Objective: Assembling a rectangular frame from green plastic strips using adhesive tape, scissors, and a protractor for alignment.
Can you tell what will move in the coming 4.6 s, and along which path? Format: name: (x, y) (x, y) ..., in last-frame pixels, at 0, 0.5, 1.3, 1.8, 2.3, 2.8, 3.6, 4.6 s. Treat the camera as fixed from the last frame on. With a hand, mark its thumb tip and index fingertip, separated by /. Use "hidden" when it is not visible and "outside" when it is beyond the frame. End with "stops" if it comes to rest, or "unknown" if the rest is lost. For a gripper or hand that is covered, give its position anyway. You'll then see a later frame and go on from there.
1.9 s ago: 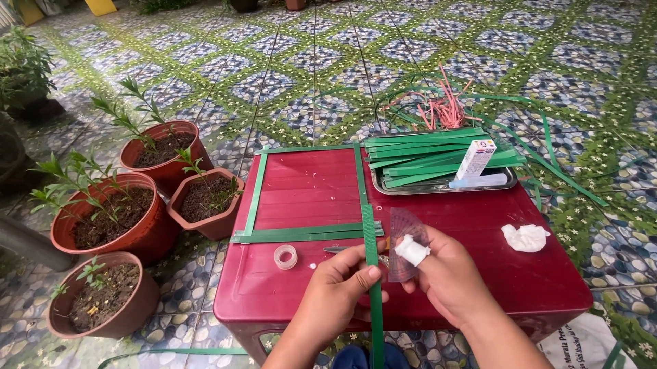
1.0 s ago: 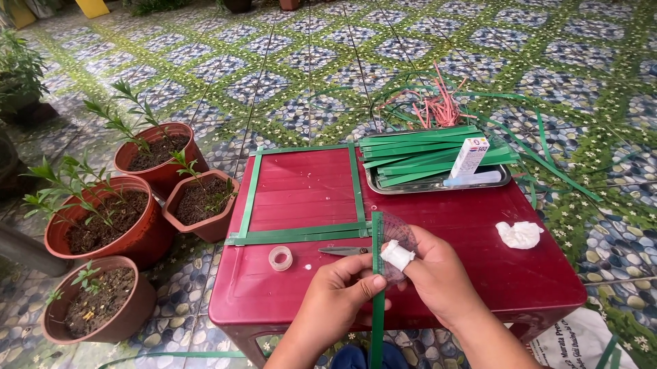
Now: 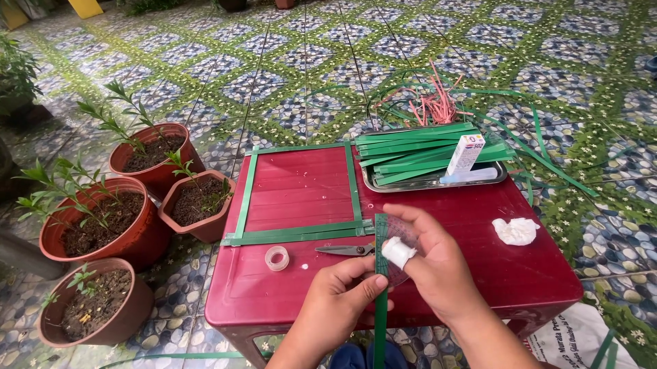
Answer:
long green plastic strip: (381, 289) (388, 293) (390, 295) (390, 295) (390, 296) (395, 298) stops
clear plastic protractor: (393, 249) (401, 254) stops
left hand: (385, 278)/(392, 267) (392, 283)/(401, 278) (394, 284)/(402, 279) (394, 285)/(404, 280) (395, 286)/(402, 288) (394, 293)/(405, 291) (390, 297)/(406, 304) (389, 297)/(404, 308)
right hand: (387, 246)/(384, 210) (397, 240)/(386, 214) (397, 245)/(387, 215) (394, 247)/(387, 217) (391, 245)/(386, 222) (393, 238)/(389, 218) stops

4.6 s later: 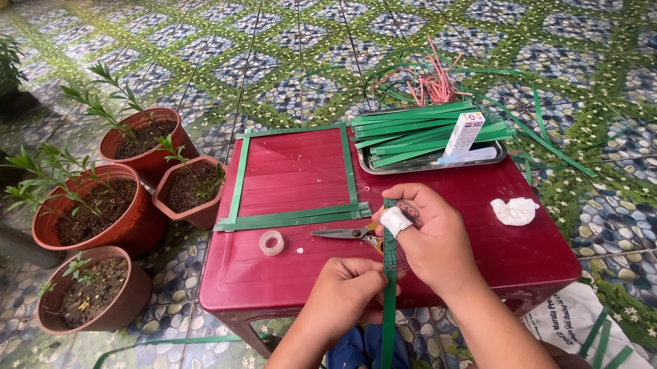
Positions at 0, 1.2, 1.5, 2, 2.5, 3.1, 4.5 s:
left hand: (383, 280)/(399, 290) (382, 274)/(399, 280) (383, 276)/(393, 289) (388, 277)/(399, 288) (385, 278)/(403, 280) (387, 279)/(397, 286) (386, 273)/(405, 270)

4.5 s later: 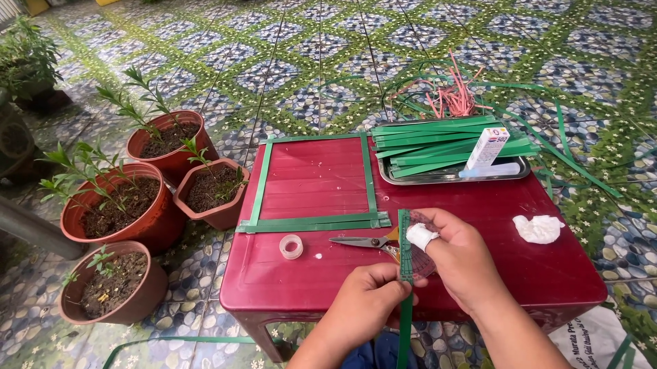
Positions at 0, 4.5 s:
long green plastic strip: (407, 287) (337, 251)
clear plastic protractor: (416, 245) (259, 222)
left hand: (407, 282)/(426, 281) (314, 260)/(327, 267)
right hand: (415, 233)/(403, 218) (266, 220)/(263, 214)

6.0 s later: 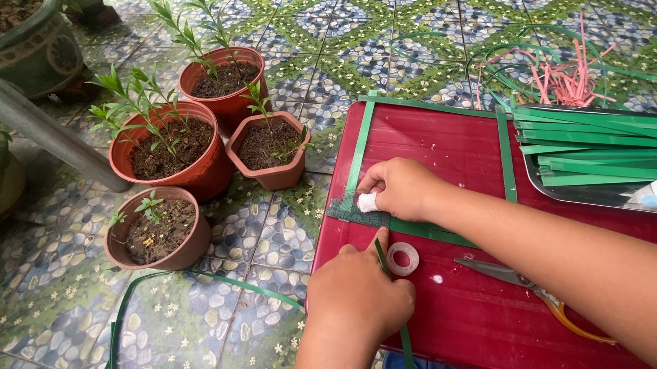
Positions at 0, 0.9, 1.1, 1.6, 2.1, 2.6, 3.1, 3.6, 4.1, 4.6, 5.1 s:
long green plastic strip: (402, 326) (407, 321) (409, 322) (392, 308) (303, 301) (299, 286) (298, 274) (557, 326) hidden hidden hidden
clear plastic protractor: (356, 208) (358, 208) (358, 207) (357, 207) (357, 208) (360, 208) (359, 208) (522, 165) (586, 217) (507, 222) (506, 225)
left hand: (398, 281)/(381, 230) (405, 281)/(384, 233) (408, 281)/(385, 232) (378, 258)/(372, 240) (305, 194)/(313, 196) (295, 196)/(300, 198) (302, 179)/(303, 181) (556, 316)/(560, 330) (578, 320)/(560, 304) (545, 299)/(529, 255) (539, 297)/(517, 253)
right hand: (364, 207)/(361, 196) (360, 208)/(362, 197) (361, 208)/(362, 198) (364, 207)/(361, 196) (375, 204)/(361, 193) (377, 203)/(363, 191) (378, 202)/(363, 191) (548, 167)/(540, 156) (611, 218)/(598, 207) (522, 225)/(509, 208) (523, 228)/(507, 207)

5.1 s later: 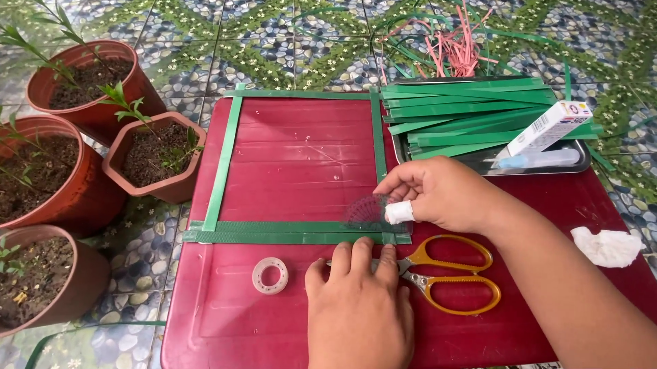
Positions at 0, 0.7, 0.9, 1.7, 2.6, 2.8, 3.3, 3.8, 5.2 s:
right hand: (390, 218)/(376, 197) (388, 226)/(373, 205) (388, 225)/(373, 206) (388, 228)/(372, 207) (386, 231)/(373, 206) (386, 231)/(373, 206) (396, 226)/(374, 208) (407, 222)/(377, 210) (401, 219)/(377, 211)

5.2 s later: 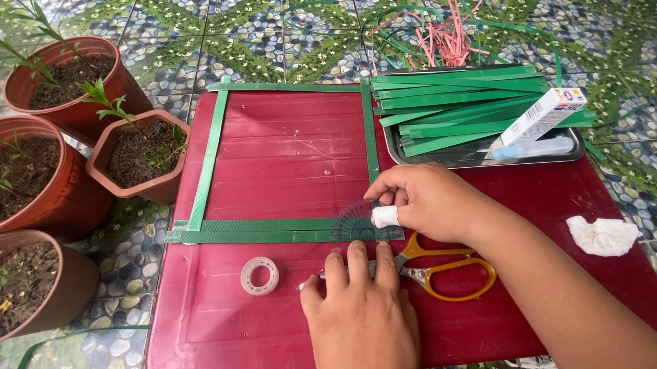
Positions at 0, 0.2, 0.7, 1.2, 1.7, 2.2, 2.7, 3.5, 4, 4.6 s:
left hand: (396, 289)/(379, 245) (396, 290)/(380, 245) (397, 290)/(379, 244) (396, 291)/(379, 245) (396, 291)/(380, 245) (396, 292)/(379, 245) (406, 300)/(355, 245) (298, 230)/(292, 228) (319, 240)/(299, 246) (324, 237)/(316, 234)

